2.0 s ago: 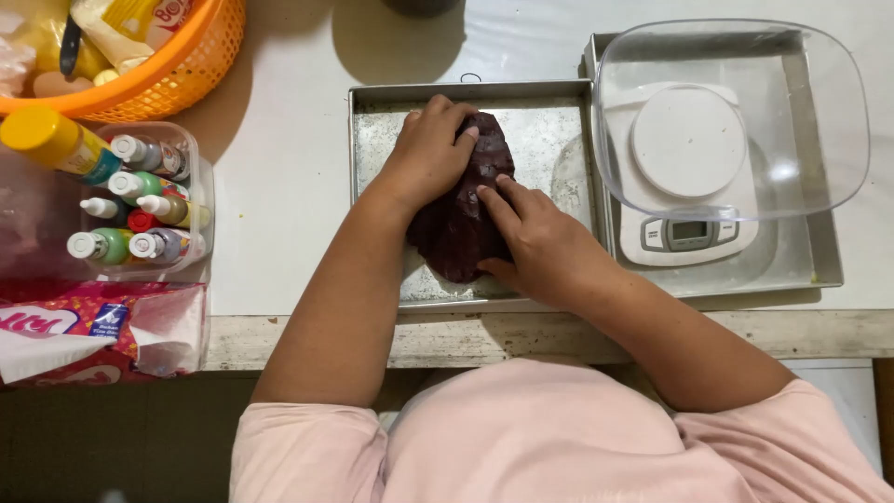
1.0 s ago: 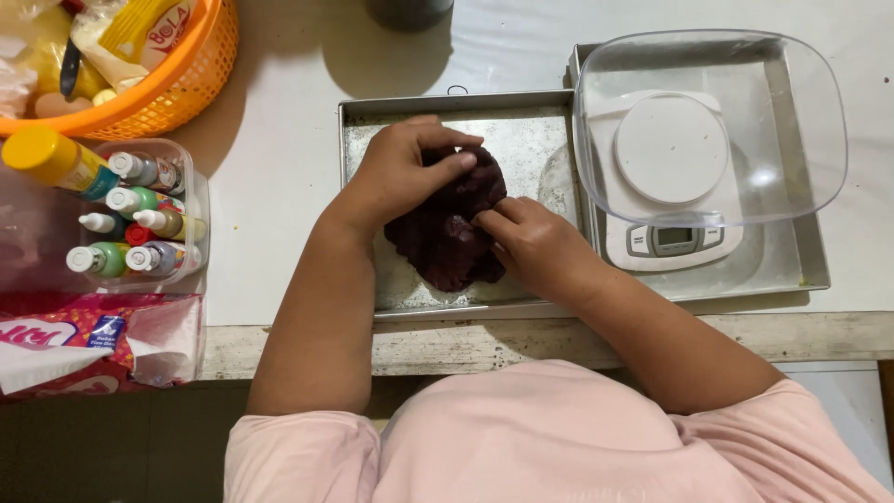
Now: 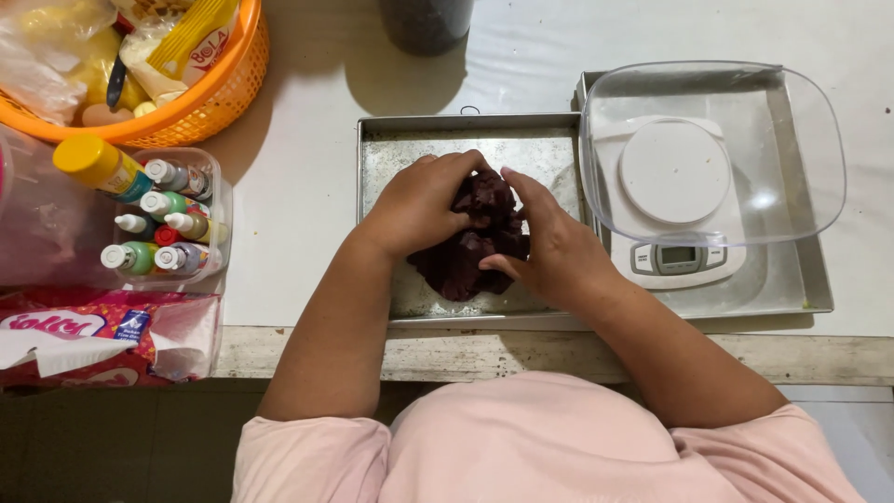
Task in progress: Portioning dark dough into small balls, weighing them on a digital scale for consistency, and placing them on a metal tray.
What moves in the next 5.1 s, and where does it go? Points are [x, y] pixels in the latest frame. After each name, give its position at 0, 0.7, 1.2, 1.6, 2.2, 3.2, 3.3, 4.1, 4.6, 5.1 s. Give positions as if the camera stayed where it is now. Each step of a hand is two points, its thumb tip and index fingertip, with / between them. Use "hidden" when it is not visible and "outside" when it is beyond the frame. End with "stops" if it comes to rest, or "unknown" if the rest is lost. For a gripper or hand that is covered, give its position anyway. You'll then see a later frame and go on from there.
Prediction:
large lump of dark dough: [465, 245] [473, 245] [466, 258] [475, 258] [454, 282] stops
small dark dough piece: hidden hidden hidden [528, 231] [535, 208] [538, 208] [537, 207] [526, 216] [533, 221] [533, 222]
left hand: [465, 220]/[483, 177] [472, 269]/[498, 180] [478, 246]/[499, 200] [477, 242]/[500, 200] [515, 187]/[526, 168] [521, 219]/[524, 192] [523, 216]/[521, 194] [531, 238]/[525, 205] [523, 222]/[522, 208] [534, 241]/[529, 196]
right hand: [486, 260]/[509, 175] [507, 230]/[506, 221] [514, 260]/[512, 226] [524, 238]/[520, 224] [524, 231]/[534, 169] [524, 229]/[558, 180] [523, 222]/[552, 181] [511, 242]/[540, 194] [538, 229]/[544, 207] [529, 243]/[542, 213]

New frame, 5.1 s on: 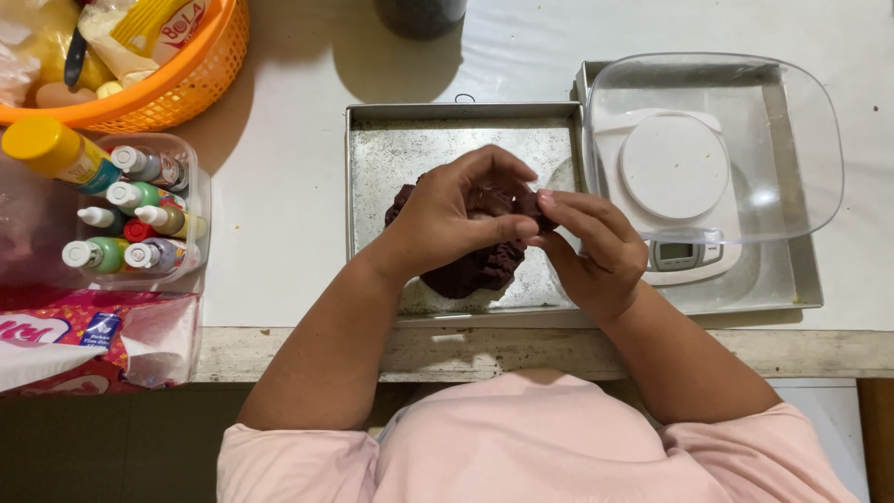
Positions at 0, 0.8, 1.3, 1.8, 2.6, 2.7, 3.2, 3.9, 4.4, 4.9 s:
large lump of dark dough: [465, 265] [465, 265] [465, 265] [465, 265] [465, 265] [465, 265] [465, 265] [440, 230] [435, 237] [435, 237]
square metal tray with hanging loop: [467, 211] [467, 211] [467, 211] [467, 211] [467, 211] [467, 211] [496, 209] [461, 230] [458, 224] [452, 228]
small dark dough piece: [535, 210] [524, 232] [520, 232] [503, 225] hidden hidden hidden hidden hidden hidden
left hand: [535, 229]/[532, 183] [531, 240]/[516, 221] [512, 211]/[505, 220] [501, 167]/[490, 185] [455, 133]/[458, 141] [450, 146]/[454, 152] [388, 194]/[371, 158] [342, 217]/[333, 174] [345, 212]/[337, 165] [338, 201]/[331, 164]
right hand: [529, 231]/[544, 201] [520, 235]/[522, 221] [510, 238]/[525, 206] [498, 238]/[495, 214] [505, 233]/[500, 208] [511, 228]/[506, 202] [531, 217]/[527, 192] [507, 250]/[501, 229] outside [797, 210]/[795, 199]

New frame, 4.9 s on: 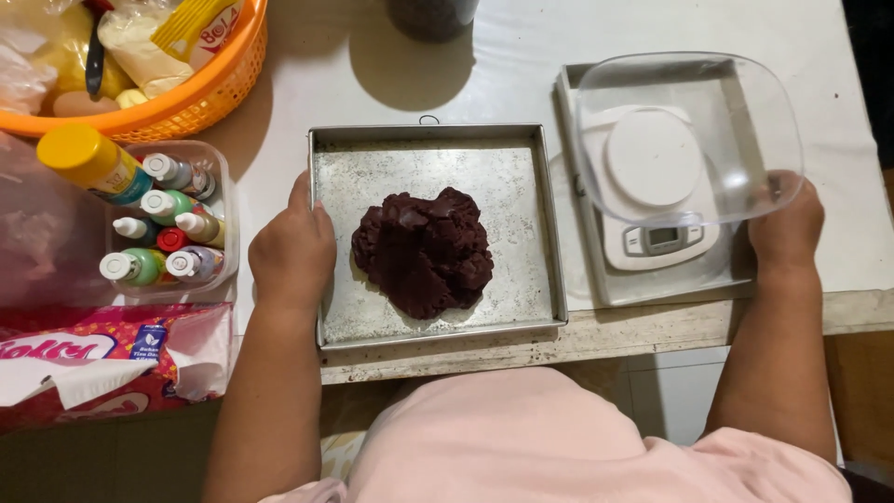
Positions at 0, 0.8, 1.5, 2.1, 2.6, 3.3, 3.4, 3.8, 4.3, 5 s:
large lump of dark dough: [423, 251] [423, 251] [423, 251] [412, 243] [417, 232] [416, 257] stops
square metal tray with hanging loop: [434, 232] [411, 219] stops
deep metal baking pan: [672, 186] [616, 184] [628, 175] stops
white digital kitchen scale: [654, 189] [597, 192] stops
clear plastic scale bowl: [687, 138] [623, 141] [631, 139] stops
small dark dough piece: hidden hidden hidden hidden hidden [474, 177] [471, 174] [490, 189] [488, 196] [484, 198]
left hand: [316, 211]/[307, 173] [291, 200]/[278, 170] [340, 133]/[325, 87] [415, 107]/[417, 78] [420, 112]/[426, 88] [469, 195]/[496, 146] [474, 198]/[493, 147] [475, 190]/[500, 164] [487, 225]/[487, 177] [489, 219]/[490, 178]
right hand: [766, 195]/[763, 185] [717, 190]/[714, 187] [596, 261]/[574, 235] [424, 272]/[407, 188] [453, 260]/[442, 229] [473, 207]/[486, 181] [474, 201]/[484, 180] [488, 208]/[501, 192] [473, 211]/[494, 180] [472, 224]/[484, 196]

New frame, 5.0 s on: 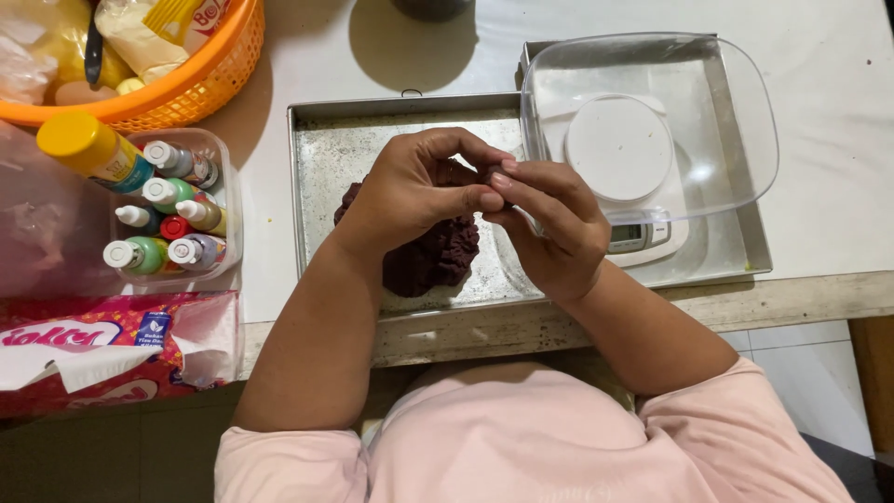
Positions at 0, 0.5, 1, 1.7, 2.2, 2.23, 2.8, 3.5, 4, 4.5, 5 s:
large lump of dark dough: [422, 253] [422, 253] [410, 229] [446, 231] [461, 227] [460, 227] [458, 220] [464, 228] stops
small dark dough ball: hidden hidden hidden hidden [520, 270] [525, 271] [646, 155] [586, 167] stops
left hand: [499, 204]/[502, 162] [432, 137]/[404, 114] [446, 191]/[410, 180] [451, 262]/[462, 214] [517, 282]/[485, 226] [514, 279]/[484, 227] [504, 269]/[501, 216] [486, 318]/[512, 282] [493, 317]/[507, 294] [515, 338]/[531, 318] [528, 252]/[522, 203]
right hand: [482, 208]/[495, 179] [508, 199]/[496, 167] [457, 277]/[465, 199] [476, 281]/[475, 236] [518, 282]/[515, 246] [520, 281]/[516, 246] [623, 158]/[634, 130] [573, 289]/[575, 280] [560, 293]/[560, 289] [590, 293]/[582, 283] [651, 169]/[646, 152]

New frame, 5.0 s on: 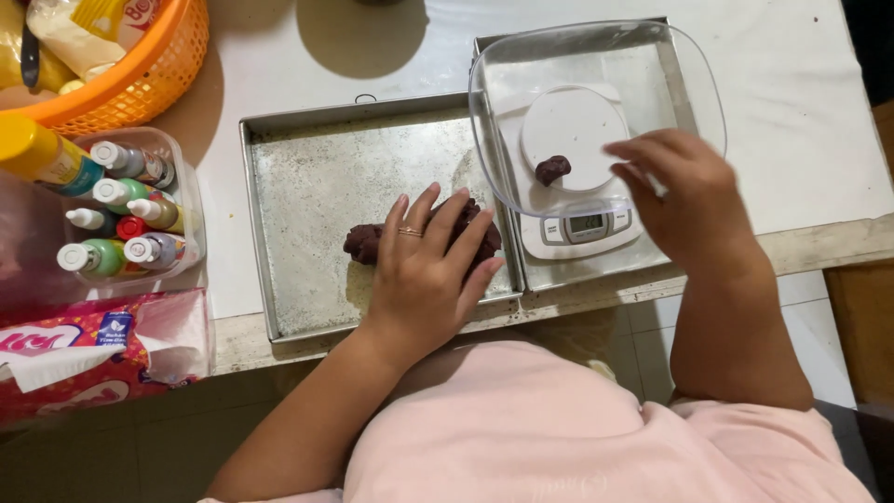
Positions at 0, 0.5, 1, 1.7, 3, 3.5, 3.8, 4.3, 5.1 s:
small dark dough ball: [552, 170] [547, 172] [549, 173] [542, 181] [550, 172] [550, 172] [550, 172] [562, 145] [492, 253]
left hand: [496, 259]/[487, 210] [498, 259]/[483, 208] [497, 261]/[481, 208] [493, 263]/[478, 215] [490, 291]/[483, 211] [491, 256]/[481, 209] [491, 258]/[480, 211] [479, 252]/[480, 201] [490, 255]/[485, 223]
right hand: [614, 167]/[608, 151] [567, 179]/[560, 161] [571, 179]/[563, 158] [562, 188]/[556, 173] [496, 278]/[477, 264] [644, 123]/[639, 112] [580, 173]/[569, 146] [571, 155]/[569, 123] [498, 248]/[486, 243]

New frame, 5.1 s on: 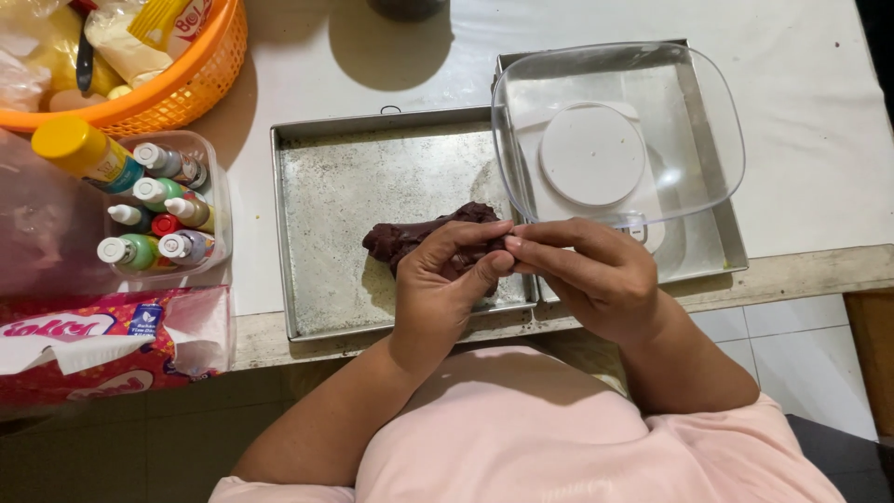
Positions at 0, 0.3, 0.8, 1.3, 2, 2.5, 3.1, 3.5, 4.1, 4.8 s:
small dark dough ball: [511, 256] [505, 255] [502, 266] [498, 268] [498, 267] [500, 284] [294, 154] [298, 148] stops
left hand: [509, 259]/[504, 227] [499, 260]/[506, 225] [503, 279]/[496, 235] [508, 285]/[496, 245] [504, 276]/[495, 235] [511, 292]/[504, 260] [311, 164]/[299, 143] [419, 219]/[414, 178] [491, 270]/[474, 224] [487, 270]/[476, 228]
right hand: [518, 252]/[505, 246] [515, 263]/[507, 248] [508, 278]/[505, 247] [510, 282]/[506, 258] [491, 292]/[497, 252] [498, 298]/[496, 271] [529, 267]/[504, 263] [471, 288]/[461, 254] [476, 268]/[463, 245] [497, 251]/[481, 237]

